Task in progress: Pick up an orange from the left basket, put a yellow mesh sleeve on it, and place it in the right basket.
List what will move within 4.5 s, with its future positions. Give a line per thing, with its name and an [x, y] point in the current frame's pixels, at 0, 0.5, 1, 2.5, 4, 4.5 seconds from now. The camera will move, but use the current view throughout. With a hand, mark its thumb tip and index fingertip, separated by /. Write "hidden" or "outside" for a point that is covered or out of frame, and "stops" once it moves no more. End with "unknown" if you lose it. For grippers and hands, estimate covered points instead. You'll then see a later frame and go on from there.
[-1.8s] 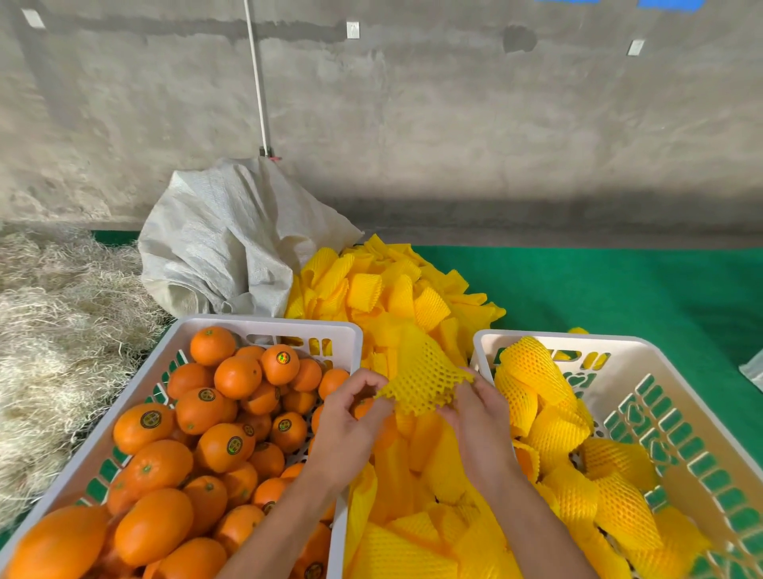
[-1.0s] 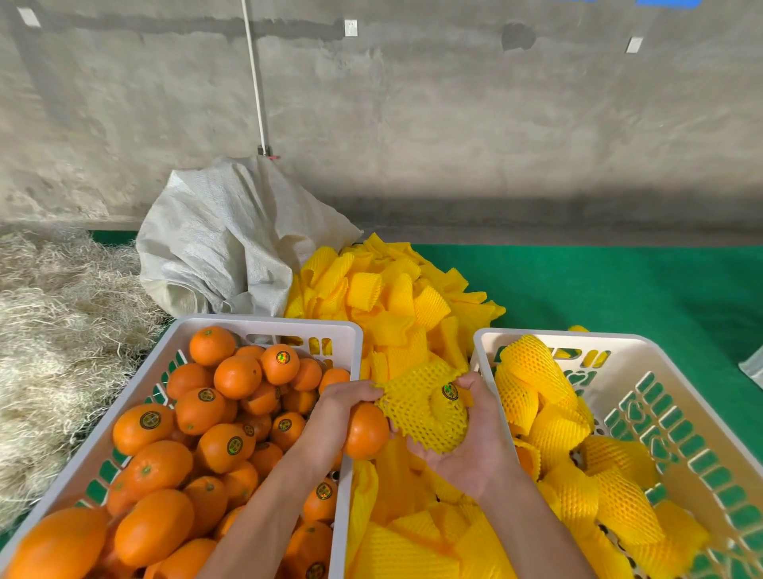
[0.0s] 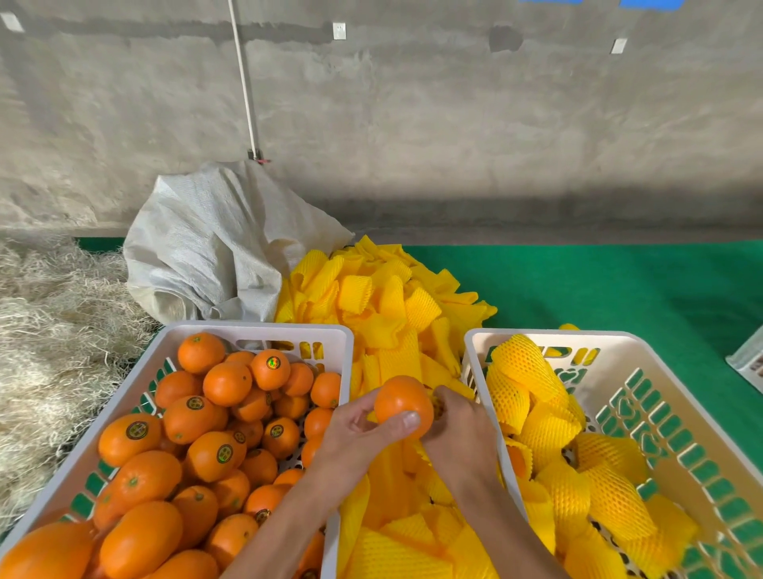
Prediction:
orange: [403, 406] [388, 397] [377, 399] [402, 384] [523, 429] [523, 429]
yellow mesh sleeve: [439, 406] [409, 411] [400, 383] [405, 369] [523, 428] [523, 428]
left hand: [420, 414]/[418, 403] [413, 411]/[398, 398] [409, 409]/[385, 395] [399, 412]/[385, 391] [325, 463]/[318, 430] [329, 457]/[314, 427]
right hand: [420, 411]/[433, 421] [412, 405]/[394, 379] [410, 386]/[399, 370] [411, 378]/[407, 370] [419, 414]/[421, 391] [419, 438]/[425, 419]

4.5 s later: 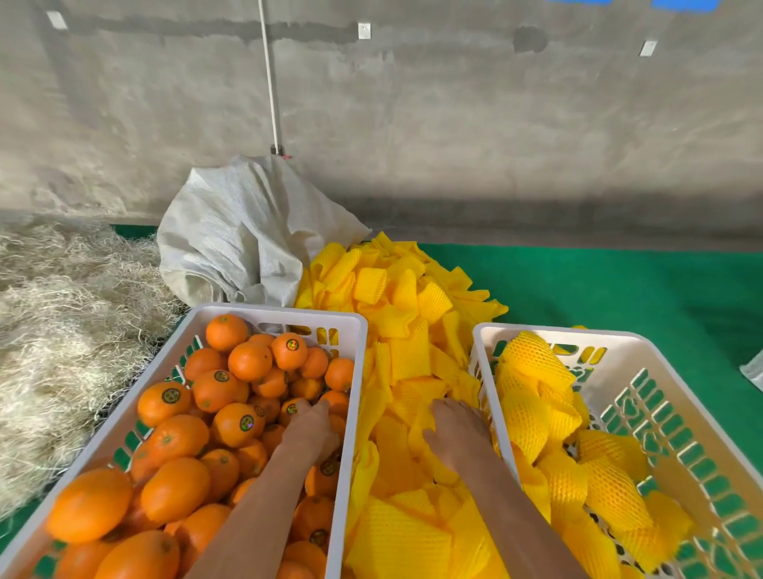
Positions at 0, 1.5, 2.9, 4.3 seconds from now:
orange: hidden [366, 361] [421, 391] [406, 369]
yellow mesh sleeve: hidden [393, 370] [414, 365] [406, 364]
left hand: [340, 435]/[327, 408] [391, 374]/[368, 339] [425, 398]/[421, 375] [395, 402]/[406, 381]
right hand: [426, 422]/[432, 405] [402, 378]/[398, 360] [441, 356]/[434, 361] [411, 363]/[409, 351]

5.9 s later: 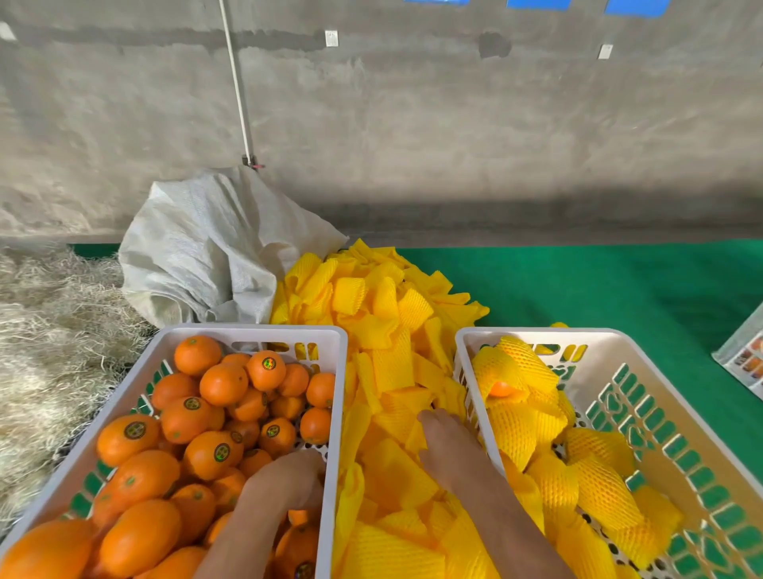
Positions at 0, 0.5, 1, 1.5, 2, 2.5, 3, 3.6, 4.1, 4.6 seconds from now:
orange: hidden [317, 389] [367, 385] [349, 385] [348, 382] [356, 397] [403, 404] [382, 395] [371, 388] [509, 352]
yellow mesh sleeve: hidden [413, 409] [393, 397] [377, 401] [392, 399] [404, 400] [413, 376] [402, 383] [371, 386] [509, 350]
left hand: [323, 483]/[329, 474] [318, 381]/[306, 377] [366, 385]/[366, 355] [377, 388]/[356, 357] [364, 393]/[357, 358] [362, 375]/[385, 380] [406, 403]/[410, 388] [406, 397]/[375, 405] [371, 412]/[369, 400] [342, 393]/[334, 377]
right hand: [425, 437]/[418, 410] [404, 408]/[413, 409] [378, 396]/[393, 388] [379, 406]/[381, 388] [415, 388]/[394, 380] [424, 362]/[404, 365] [440, 357]/[416, 359] [413, 373]/[410, 361] [399, 378]/[401, 372] [476, 356]/[542, 326]

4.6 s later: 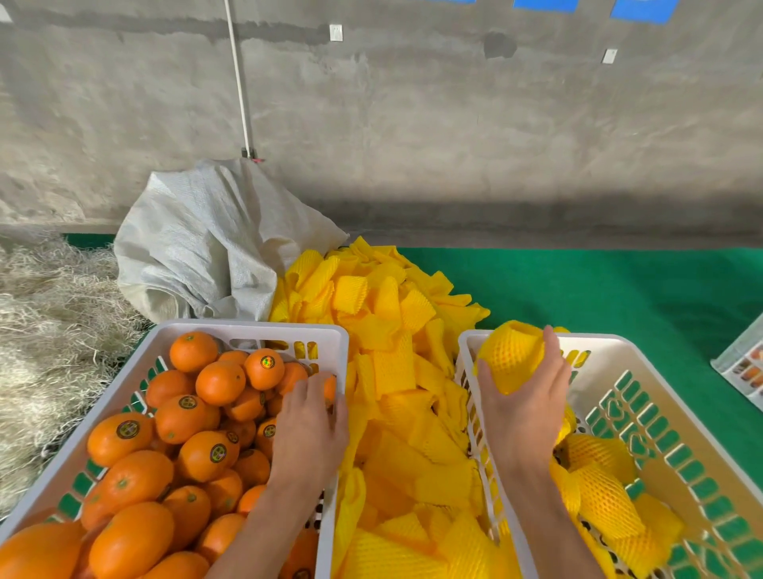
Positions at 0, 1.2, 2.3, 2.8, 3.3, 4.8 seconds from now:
orange: [515, 357] [595, 406] stops
yellow mesh sleeve: [515, 355] [597, 405] stops
orange: hidden hidden [293, 387] [368, 383] [404, 438] [329, 402]
yellow mesh sleeve: hidden hidden [393, 420] [421, 383] [415, 386] [346, 383]
left hand: [343, 395]/[335, 378] [307, 485]/[299, 466] [300, 376]/[297, 361] [384, 404]/[351, 348] [422, 456]/[413, 404] [340, 411]/[320, 366]
right hand: [481, 360]/[550, 331] [385, 480]/[380, 416] [379, 429]/[376, 420] [426, 390]/[434, 373] [419, 397]/[419, 379] [343, 410]/[349, 391]

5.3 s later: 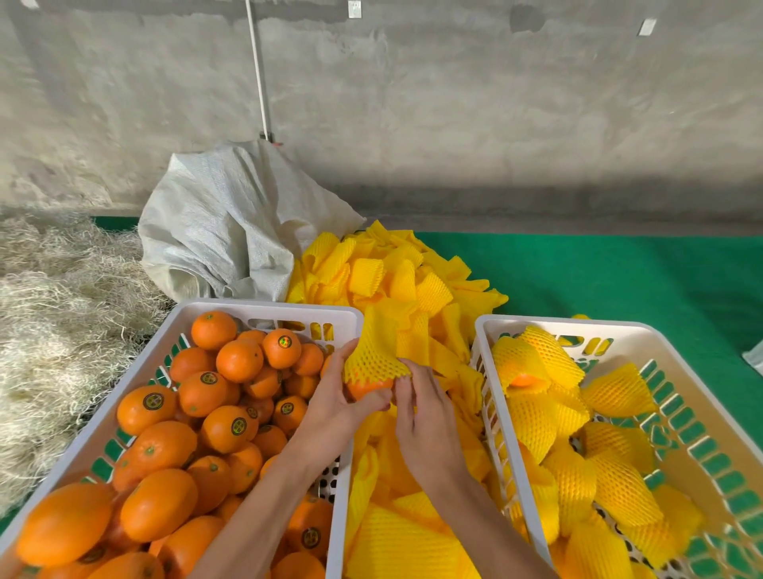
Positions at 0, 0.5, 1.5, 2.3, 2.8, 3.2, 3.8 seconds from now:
orange: [370, 380] [341, 369] [349, 363] [351, 356] [370, 369] [370, 375] [390, 388]
yellow mesh sleeve: [374, 355] [354, 345] [359, 352] [353, 342] [372, 362] [371, 366] [390, 386]
left hand: [389, 388]/[370, 346] [358, 355]/[335, 340] [366, 360]/[344, 348] [365, 355]/[332, 337] [381, 388]/[358, 329] [395, 389]/[369, 337] [385, 415]/[391, 344]
right hand: [400, 377]/[396, 354] [386, 379]/[384, 364] [380, 388]/[388, 376] [379, 386]/[383, 357] [385, 383]/[388, 339] [384, 379]/[375, 357] [415, 356]/[417, 337]

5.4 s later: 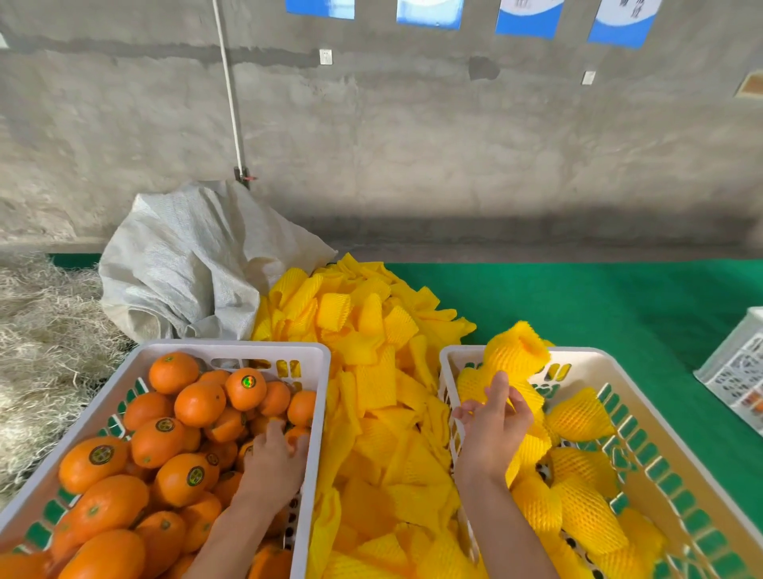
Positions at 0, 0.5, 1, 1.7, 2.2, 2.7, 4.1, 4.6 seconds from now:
orange: [515, 356] [548, 466] stops
yellow mesh sleeve: [515, 353] [558, 464] stops
orange: hidden hidden hidden [291, 401] [325, 400] [303, 397] [335, 394] [373, 430]
yellow mesh sleeve: hidden hidden hidden [354, 440] [357, 411] [346, 395] [409, 402] [381, 401]
left hand: [303, 437]/[290, 432] [287, 503]/[280, 485] [266, 531]/[283, 487] [314, 401]/[290, 375] [341, 407]/[336, 379] [321, 401]/[303, 374] [339, 404]/[340, 384] [372, 434]/[373, 413]
right hand: [503, 376]/[502, 383] [373, 439]/[391, 418] [341, 520]/[342, 492] [385, 398]/[378, 404] [362, 405]/[361, 376] [375, 398]/[369, 377] [441, 375]/[424, 373] [398, 381]/[385, 377]

